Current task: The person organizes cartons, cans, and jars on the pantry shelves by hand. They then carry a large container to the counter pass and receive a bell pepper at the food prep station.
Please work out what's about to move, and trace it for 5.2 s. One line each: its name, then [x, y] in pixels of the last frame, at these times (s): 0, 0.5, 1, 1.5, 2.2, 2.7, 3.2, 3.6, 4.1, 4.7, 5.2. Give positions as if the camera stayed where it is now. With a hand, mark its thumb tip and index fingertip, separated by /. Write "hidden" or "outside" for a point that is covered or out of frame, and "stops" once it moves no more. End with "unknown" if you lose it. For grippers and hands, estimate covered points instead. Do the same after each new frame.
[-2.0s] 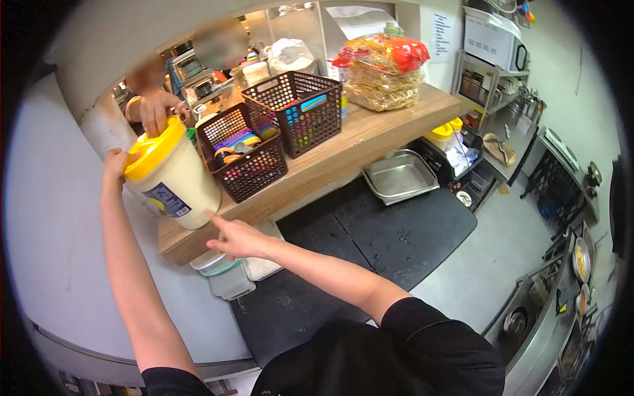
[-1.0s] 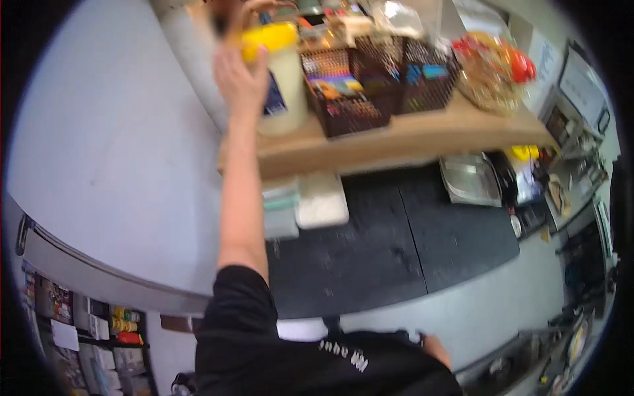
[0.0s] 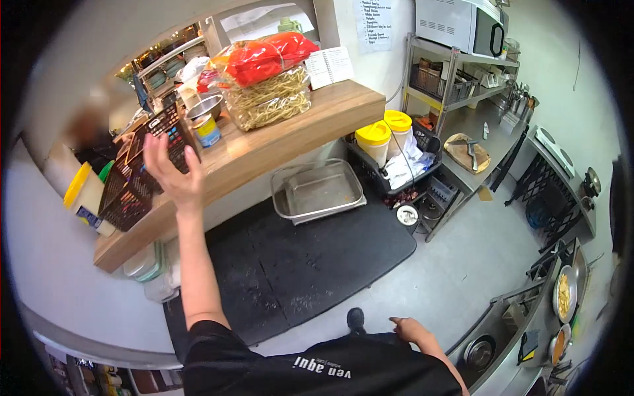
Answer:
left hand: [188, 146]/[164, 133] [231, 126]/[220, 118] [232, 139]/[226, 132] [236, 132]/[231, 134] [233, 132]/[226, 138] [231, 134]/[226, 139] [228, 137]/[224, 139] [225, 142]/[221, 136] [225, 146]/[216, 134] [223, 143]/[219, 142] [228, 135]/[225, 138]
right hand: [391, 332]/[389, 319] [430, 238]/[427, 229] [391, 110]/[384, 107] [352, 83]/[350, 85] [352, 84]/[351, 88] [354, 83]/[352, 87] [353, 86]/[352, 88] [354, 86]/[353, 88] [353, 87]/[353, 87] [354, 88]/[353, 89] [351, 89]/[358, 92]

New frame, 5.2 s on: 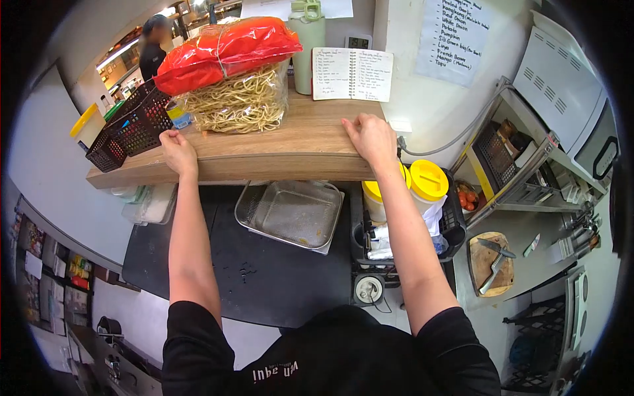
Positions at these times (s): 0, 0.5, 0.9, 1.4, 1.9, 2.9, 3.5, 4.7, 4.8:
steel bowl of tomatoes and ginger: [469, 199] [469, 199] [469, 199] [469, 199] [469, 199] [477, 216] stops
left hand: [180, 132]/[176, 134] outside outside [307, 120]/[299, 119] [301, 121]/[288, 127] [357, 107]/[344, 125] [351, 107]/[338, 124] stops
right hand: [346, 122]/[361, 129] [354, 119]/[362, 129] [357, 119]/[362, 126] [355, 122]/[360, 127] [424, 237]/[425, 232] [468, 228]/[469, 229] [482, 232]/[483, 226] [480, 210]/[474, 210] [476, 208]/[470, 210]

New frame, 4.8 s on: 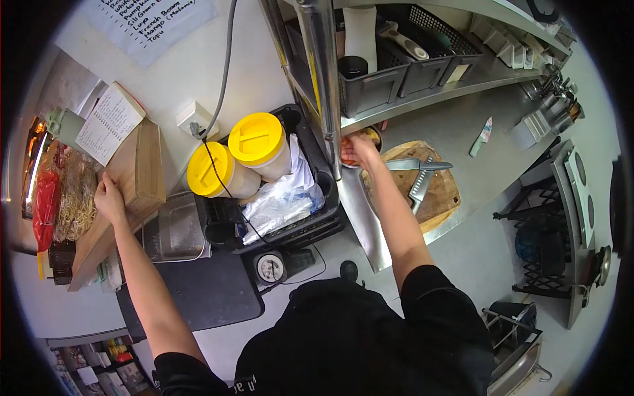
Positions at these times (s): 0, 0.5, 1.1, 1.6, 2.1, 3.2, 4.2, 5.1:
red tomato: [348, 148] [361, 150] [396, 251] [466, 307] [566, 326] hidden hidden hidden
left hand: [104, 172]/[112, 183] [105, 171]/[112, 182] [99, 177]/[107, 180] [321, 266]/[310, 252] [367, 262]/[356, 252] [312, 333]/[297, 332] [314, 333]/[298, 335] outside
right hand: [344, 134]/[340, 139] [371, 139]/[354, 152] [409, 244]/[395, 243] [469, 308]/[466, 300] [565, 324]/[568, 324] [389, 152]/[387, 134] [390, 132]/[382, 134] [366, 145]/[365, 129]

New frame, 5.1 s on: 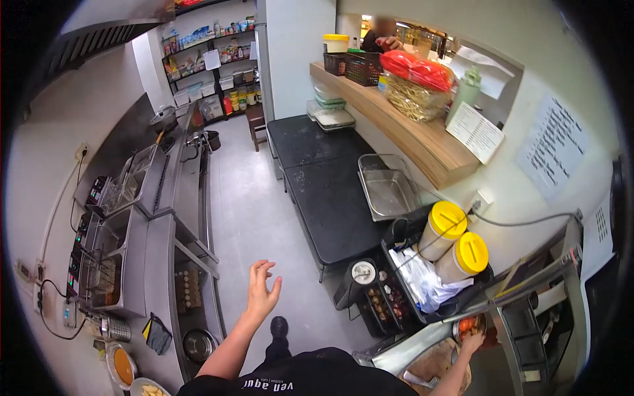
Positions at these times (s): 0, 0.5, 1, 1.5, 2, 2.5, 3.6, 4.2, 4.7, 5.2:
pair of red bell peppers: hidden [383, 43] [383, 43] [377, 56] [322, 155] [319, 197] [385, 337] outside outside hidden
left hand: [278, 279]/[273, 265] [240, 180]/[236, 167] [274, 125]/[275, 114] [256, 117]/[255, 111] [273, 117]/[275, 112] [308, 200]/[326, 190] [377, 341]/[395, 331] [423, 373]/[433, 365] [408, 345]/[411, 328] [357, 327]/[349, 309]
right hand: [470, 333]/[481, 329] [411, 235]/[423, 235] [360, 50]/[359, 60] [363, 42]/[356, 37] [316, 134]/[317, 141] [324, 189]/[334, 198] [386, 337]/[391, 339] outside [476, 341]/[486, 340] [474, 325]/[478, 326]

